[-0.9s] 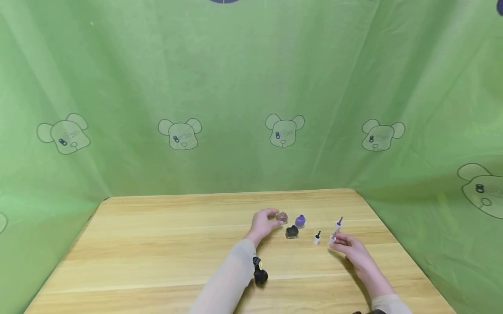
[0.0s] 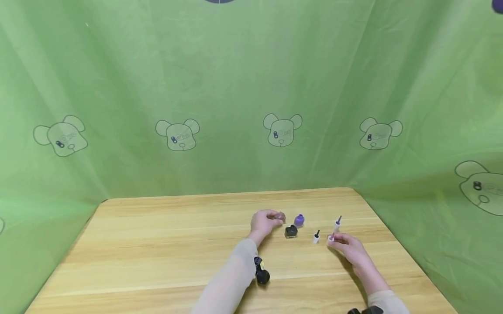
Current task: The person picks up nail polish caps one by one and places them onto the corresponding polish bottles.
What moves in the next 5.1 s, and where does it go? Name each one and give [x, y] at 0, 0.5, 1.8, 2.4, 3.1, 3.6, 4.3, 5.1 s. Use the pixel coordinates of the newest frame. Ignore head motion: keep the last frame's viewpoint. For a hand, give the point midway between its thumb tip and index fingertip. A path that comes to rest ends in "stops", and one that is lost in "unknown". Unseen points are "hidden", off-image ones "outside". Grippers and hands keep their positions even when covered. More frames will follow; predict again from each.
dusty pink nail polish bottle: [281, 218] [277, 217] [250, 225] [243, 230] [234, 231] [230, 230] [232, 232] [236, 237]
white cap with pink brush: [330, 241] [329, 241] [317, 247] [292, 246] [270, 239] [263, 232] [260, 227] [259, 231]
left hand: [293, 217] [289, 216] [264, 223] [256, 229] [247, 231] [244, 229] [246, 230] [251, 236]
right hand: [340, 238] [339, 238] [326, 244] [302, 243] [280, 238] [272, 232] [268, 226] [267, 231]

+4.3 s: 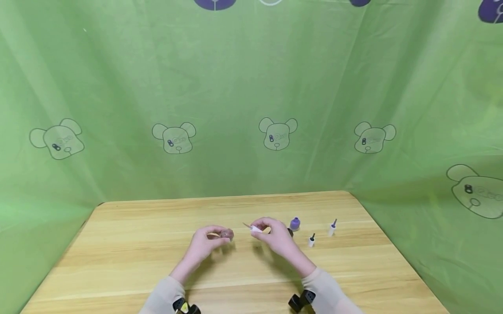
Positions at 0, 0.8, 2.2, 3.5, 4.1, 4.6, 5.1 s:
dusty pink nail polish bottle: [227, 235] [231, 239] [237, 246] [237, 242] [240, 244] stops
white cap with pink brush: [255, 229] [254, 234] [249, 241] [240, 234] [242, 236] [245, 236] [247, 236]
left hand: [242, 233] [246, 239] [255, 245] [251, 240] [253, 244] stops
right hand: [263, 229] [262, 233] [258, 241] [254, 228] [252, 232] [255, 234] [257, 234]

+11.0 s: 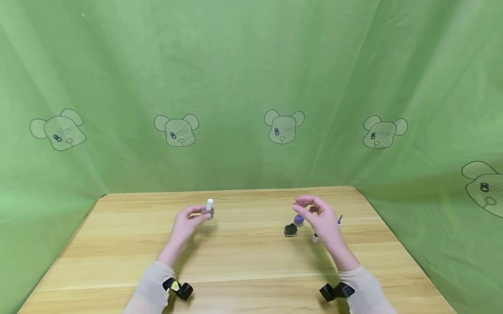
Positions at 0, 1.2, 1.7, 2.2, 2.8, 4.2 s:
dusty pink nail polish bottle: [208, 213] [200, 208] [202, 209] [201, 210] stops
white cap with pink brush: [210, 204] [201, 200] [202, 202] [201, 203] [198, 203] [196, 203]
left hand: [222, 210] [213, 205] [214, 207] [213, 208] [212, 209] [204, 206]
right hand: [307, 203] [329, 214] [332, 222] [332, 226] [330, 229] [326, 234]

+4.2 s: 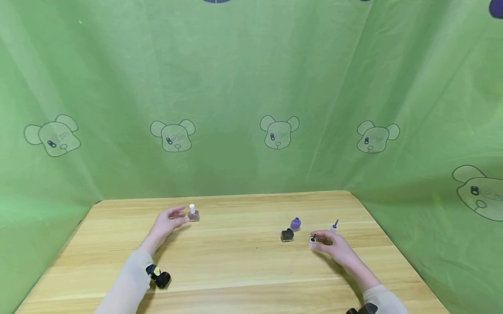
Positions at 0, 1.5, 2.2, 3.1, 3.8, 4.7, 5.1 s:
black nail polish bottle: [287, 235] [287, 235] [287, 235] [287, 235] [288, 235] [275, 237] [263, 236]
white cap with black brush: [312, 242] [319, 246] [328, 248] [327, 245] [319, 241] [303, 237] [291, 235]
left hand: [200, 211] [233, 221] [265, 226] [294, 232] [298, 234] [285, 236] [274, 235]
right hand: [323, 238] [329, 243] [338, 243] [335, 241] [327, 237] [312, 233] [300, 231]

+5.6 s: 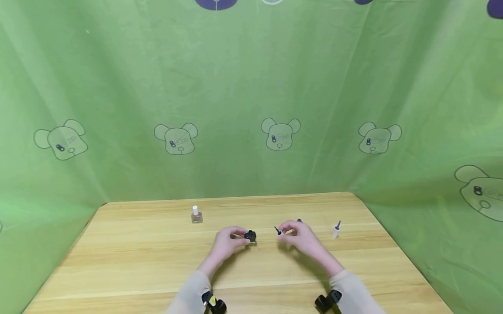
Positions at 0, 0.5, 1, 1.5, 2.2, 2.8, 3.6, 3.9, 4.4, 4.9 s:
black nail polish bottle: [250, 236] [248, 236] [249, 236] [249, 236] [250, 238] [252, 239] stops
white cap with black brush: [281, 235] [274, 233] [272, 231] [271, 230] [268, 231] [267, 232] [263, 238] [262, 233] stops
right hand: [290, 233] [283, 232] [281, 229] [278, 228] [275, 230] [274, 231] [273, 238] [270, 229] stops

